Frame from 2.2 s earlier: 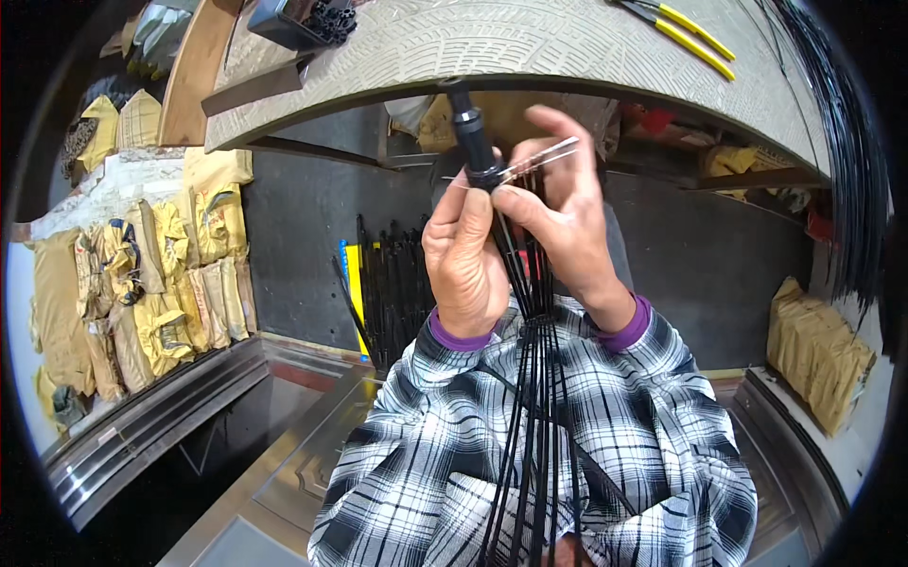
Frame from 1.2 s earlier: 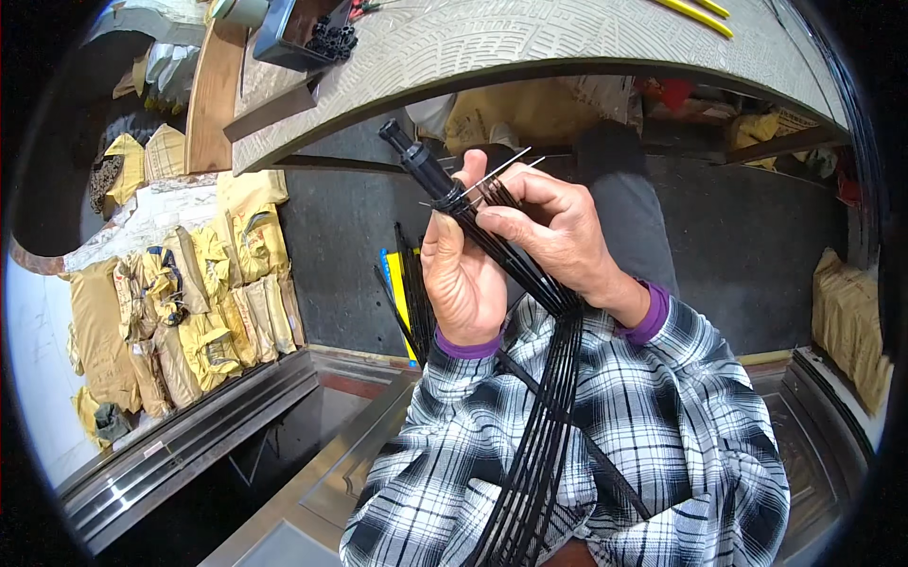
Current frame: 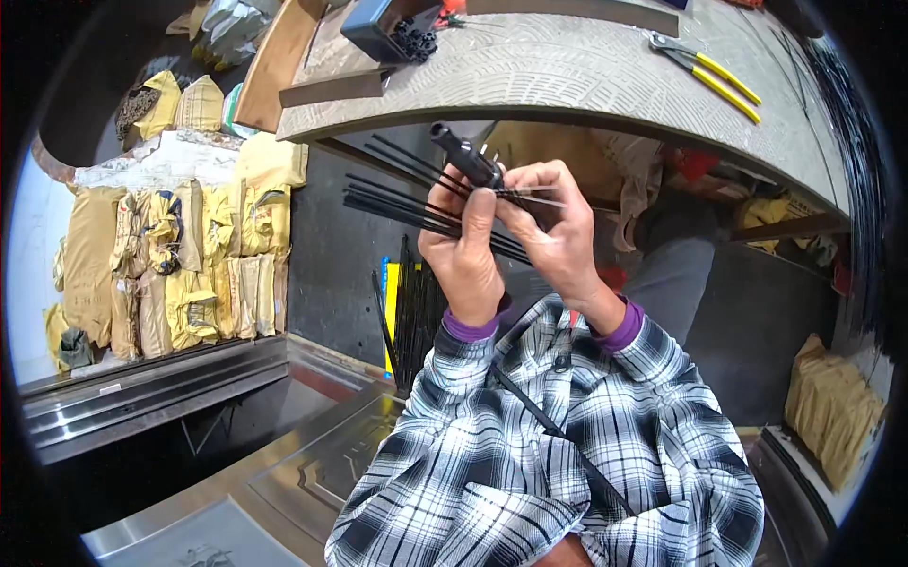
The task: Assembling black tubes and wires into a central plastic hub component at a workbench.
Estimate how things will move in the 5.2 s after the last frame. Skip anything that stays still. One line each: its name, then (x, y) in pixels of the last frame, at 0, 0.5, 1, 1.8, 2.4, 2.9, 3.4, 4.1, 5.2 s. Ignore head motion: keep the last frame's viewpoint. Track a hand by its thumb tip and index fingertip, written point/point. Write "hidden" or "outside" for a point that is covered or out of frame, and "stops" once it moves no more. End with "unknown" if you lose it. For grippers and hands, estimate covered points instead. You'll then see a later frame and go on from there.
black plastic hub with wired umbrella ribs: (482, 177) (447, 200) (444, 207) (436, 223) (436, 230) (440, 245) (460, 255) (522, 193) (562, 268)
yellow-handled end-cutting pliers: (705, 69) (705, 69) (705, 69) (705, 69) (705, 69) (705, 69) (705, 69) (703, 65) (644, 267)
left hand: (485, 190)/(469, 163) (447, 211)/(436, 192) (447, 215)/(442, 193) (433, 239)/(449, 210) (430, 245)/(448, 214) (438, 264)/(463, 229) (476, 272)/(490, 233) (558, 218)/(547, 208) (578, 279)/(562, 246)
right hand: (499, 207)/(514, 192) (475, 223)/(485, 207) (469, 239)/(483, 222) (478, 248)/(485, 238) (475, 251)/(481, 240) (476, 264)/(495, 246) (493, 264)/(503, 233) (699, 78)/(713, 69) (668, 222)/(663, 221)

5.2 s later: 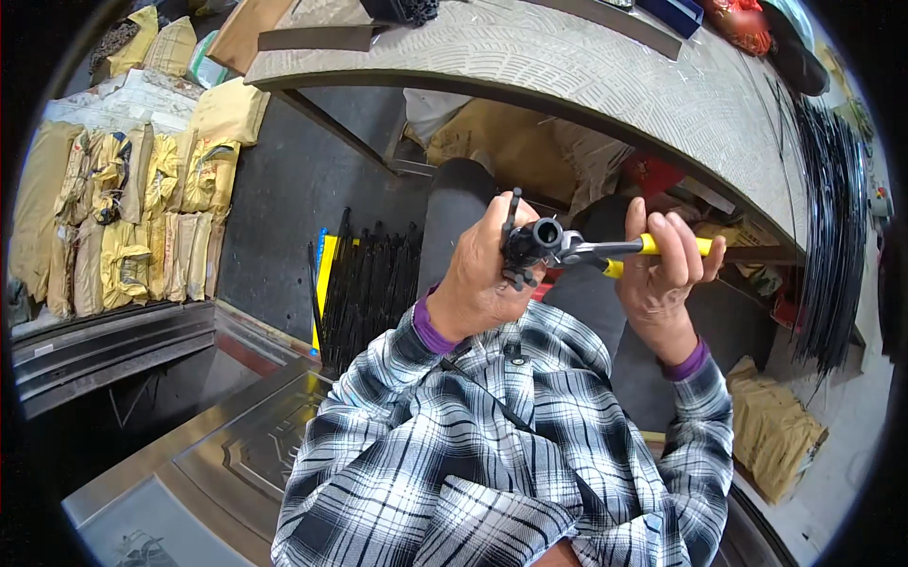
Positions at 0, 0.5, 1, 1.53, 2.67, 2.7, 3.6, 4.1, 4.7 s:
black plastic hub with wired umbrella ribs: (528, 245) (517, 252) (499, 268) (492, 260) (496, 238) (497, 237) (496, 273) (506, 296) (504, 261)
yellow-handled end-cutting pliers: (617, 251) (663, 251) (625, 181) (618, 184) (647, 225) (646, 226) (607, 278) (604, 317) (592, 267)
left hand: (542, 258)/(532, 222) (550, 252)/(534, 240) (542, 257)/(524, 245) (540, 252)/(519, 238) (528, 237)/(516, 225) (528, 236)/(516, 224) (535, 334)/(550, 263) (536, 350)/(565, 277) (556, 306)/(548, 245)
right hand: (636, 216)/(636, 212) (609, 260)/(611, 234) (555, 256)/(558, 238) (546, 253)/(545, 241) (616, 194)/(605, 175) (612, 195)/(603, 177) (612, 339)/(614, 272) (635, 361)/(616, 313) (623, 297)/(608, 263)

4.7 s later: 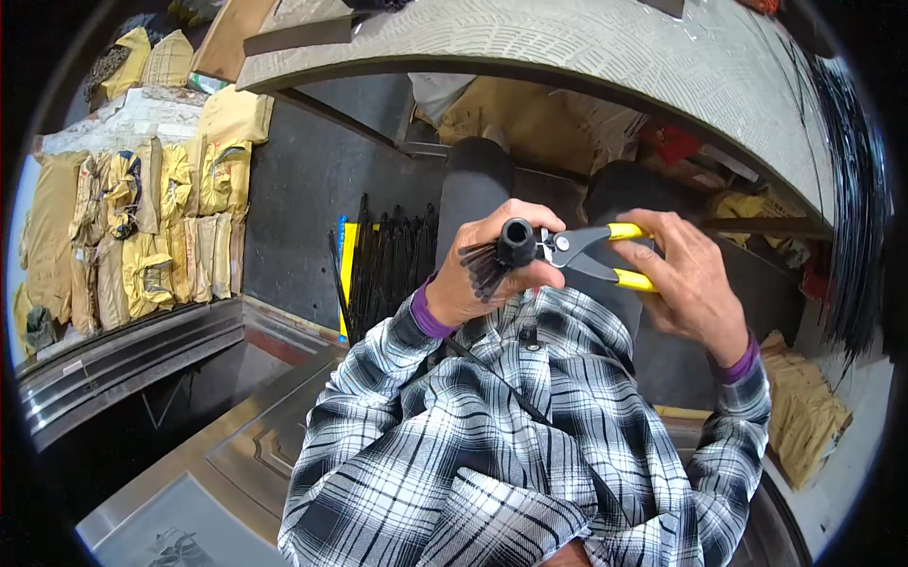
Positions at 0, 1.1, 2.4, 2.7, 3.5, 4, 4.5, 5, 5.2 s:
black plastic hub with wired umbrella ribs: (508, 248) (458, 219) (438, 224) (474, 271) (470, 240) (477, 206) (464, 155) (435, 162) (436, 161)
yellow-handled end-cutting pliers: (603, 254) (586, 168) (555, 233) (583, 295) (577, 233) (579, 235) (528, 255) (560, 202) (553, 208)
left hand: (566, 297)/(556, 229) (517, 229)/(473, 153) (491, 235)/(487, 184) (517, 329)/(537, 226) (517, 281)/(515, 204) (447, 226)/(517, 185) (419, 173)/(511, 176) (402, 188)/(487, 168) (405, 186)/(490, 171)
right hand: (643, 282)/(624, 246) (509, 240)/(528, 213) (585, 244)/(572, 218) (632, 352)/(584, 284) (636, 251)/(610, 201) (622, 279)/(612, 247) (542, 292)/(531, 294) (582, 242)/(560, 191) (581, 251)/(555, 197)

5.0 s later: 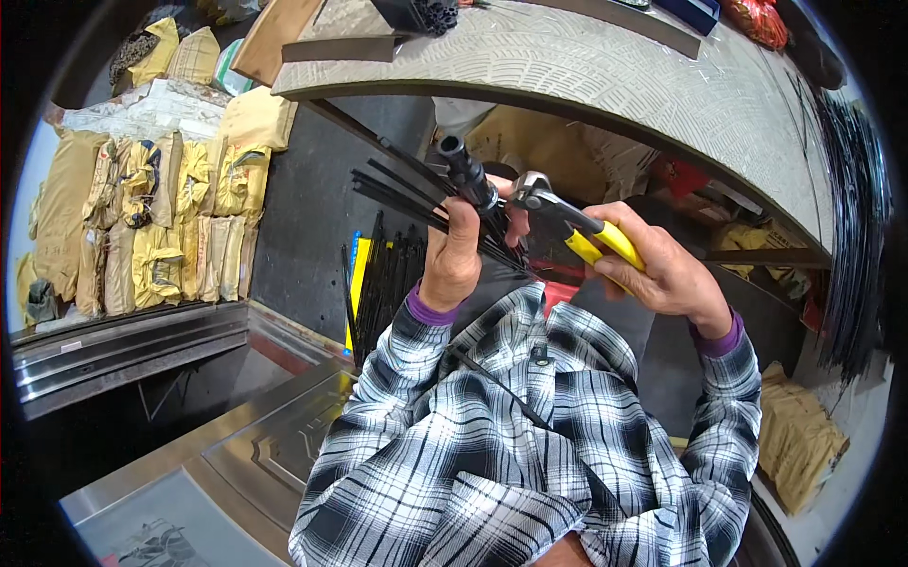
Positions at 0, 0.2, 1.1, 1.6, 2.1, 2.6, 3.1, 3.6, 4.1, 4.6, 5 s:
black plastic hub with wired umbrella ribs: (475, 187) (476, 186) (528, 207) (512, 191) (543, 185) (576, 236) (566, 250) (522, 238) (499, 227) (493, 234) (487, 232)
yellow-handled end-cutting pliers: (582, 230) (574, 236) outside outside (659, 104) (705, 211) (695, 227) (648, 193) (598, 245) (603, 231) (602, 263)
left hand: (447, 207)/(518, 195) (451, 206)/(521, 199) (521, 207)/(560, 193) (503, 195)/(546, 186) (531, 189)/(577, 170) (570, 252)/(600, 225) (559, 268)/(584, 237) (523, 253)/(556, 227) (494, 248)/(536, 210) (495, 254)/(528, 200) (466, 245)/(529, 212)
right hand: (599, 267)/(581, 220) (597, 275)/(577, 225) (641, 0)/(652, 1) outside (592, 165)/(591, 158) (609, 234)/(617, 223) (586, 262)/(592, 251) (551, 253)/(557, 231) (638, 254)/(622, 226) (652, 242)/(632, 199) (641, 291)/(616, 266)

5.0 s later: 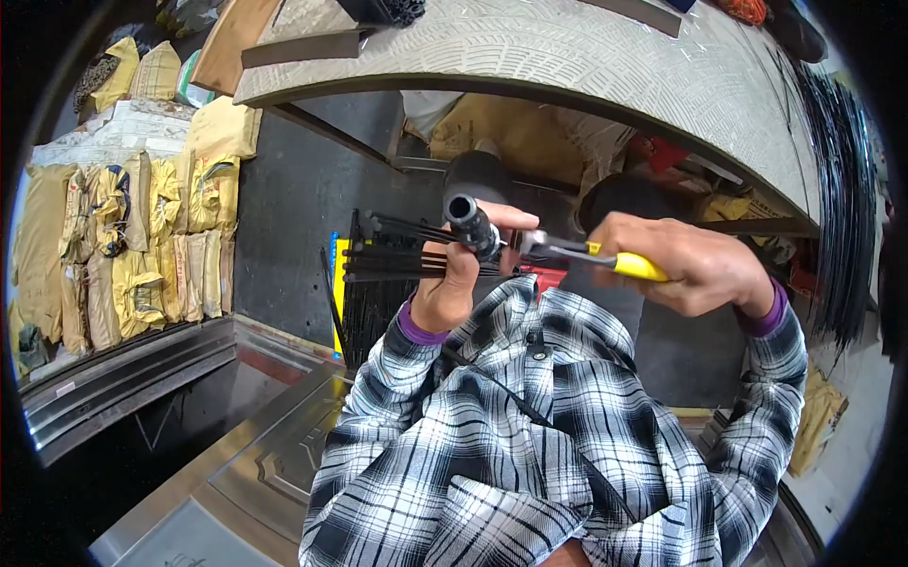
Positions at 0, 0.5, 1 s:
black plastic hub with wired umbrella ribs: (477, 237) (499, 227) (403, 184)
yellow-handled end-cutting pliers: (596, 257) (600, 242) (647, 69)
left hand: (458, 256)/(518, 209) (499, 248)/(539, 215) (369, 198)/(427, 135)
right hand: (638, 282)/(611, 259) (653, 275)/(624, 253) (659, 96)/(666, 75)

